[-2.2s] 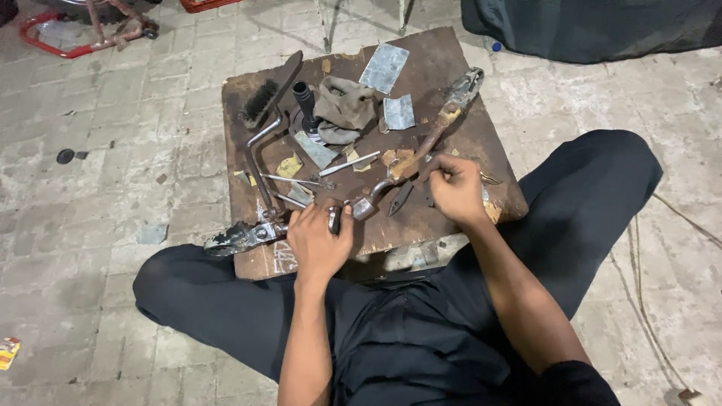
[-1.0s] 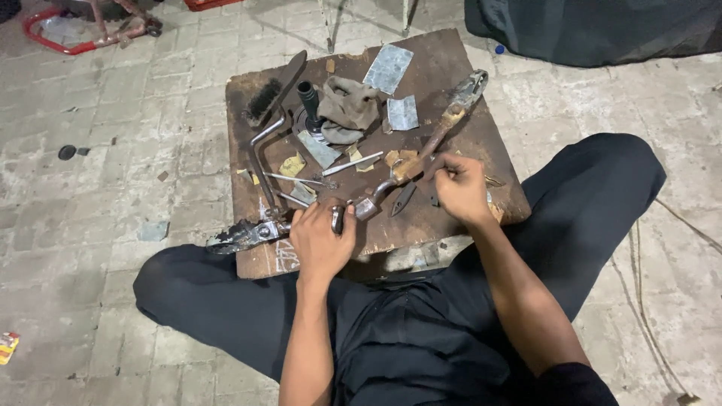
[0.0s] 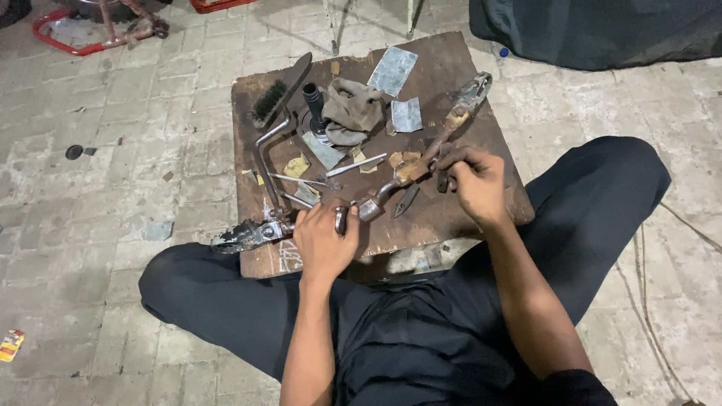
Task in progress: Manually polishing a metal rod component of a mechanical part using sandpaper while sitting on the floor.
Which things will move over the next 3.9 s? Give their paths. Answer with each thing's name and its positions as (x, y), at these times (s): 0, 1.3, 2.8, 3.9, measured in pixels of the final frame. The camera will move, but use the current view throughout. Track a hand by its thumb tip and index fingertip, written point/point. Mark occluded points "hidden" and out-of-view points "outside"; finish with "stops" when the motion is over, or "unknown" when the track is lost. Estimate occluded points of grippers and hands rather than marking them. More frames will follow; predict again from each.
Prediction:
right hand: (452, 167)/(438, 169) (441, 163)/(441, 159) (428, 170)/(429, 168) (427, 170)/(428, 169)

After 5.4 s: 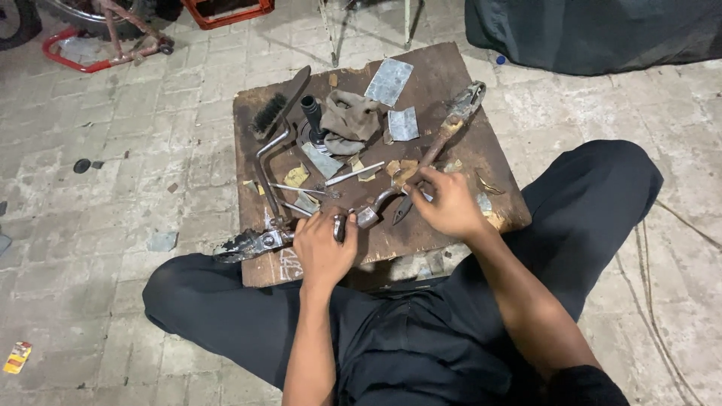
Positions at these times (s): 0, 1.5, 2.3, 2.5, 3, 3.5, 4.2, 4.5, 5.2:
small folded piece of sandpaper: (407, 187) (421, 173) (415, 179) (427, 169) (410, 187) (416, 180) (409, 185) (420, 176) (426, 169)
right hand: (415, 193)/(411, 190) (422, 176)/(423, 175) (416, 183)/(415, 181) (433, 170)/(432, 167) (413, 187)/(410, 186) (419, 181)/(417, 178) (411, 183)/(410, 180) (425, 173)/(425, 173) (433, 166)/(431, 162)

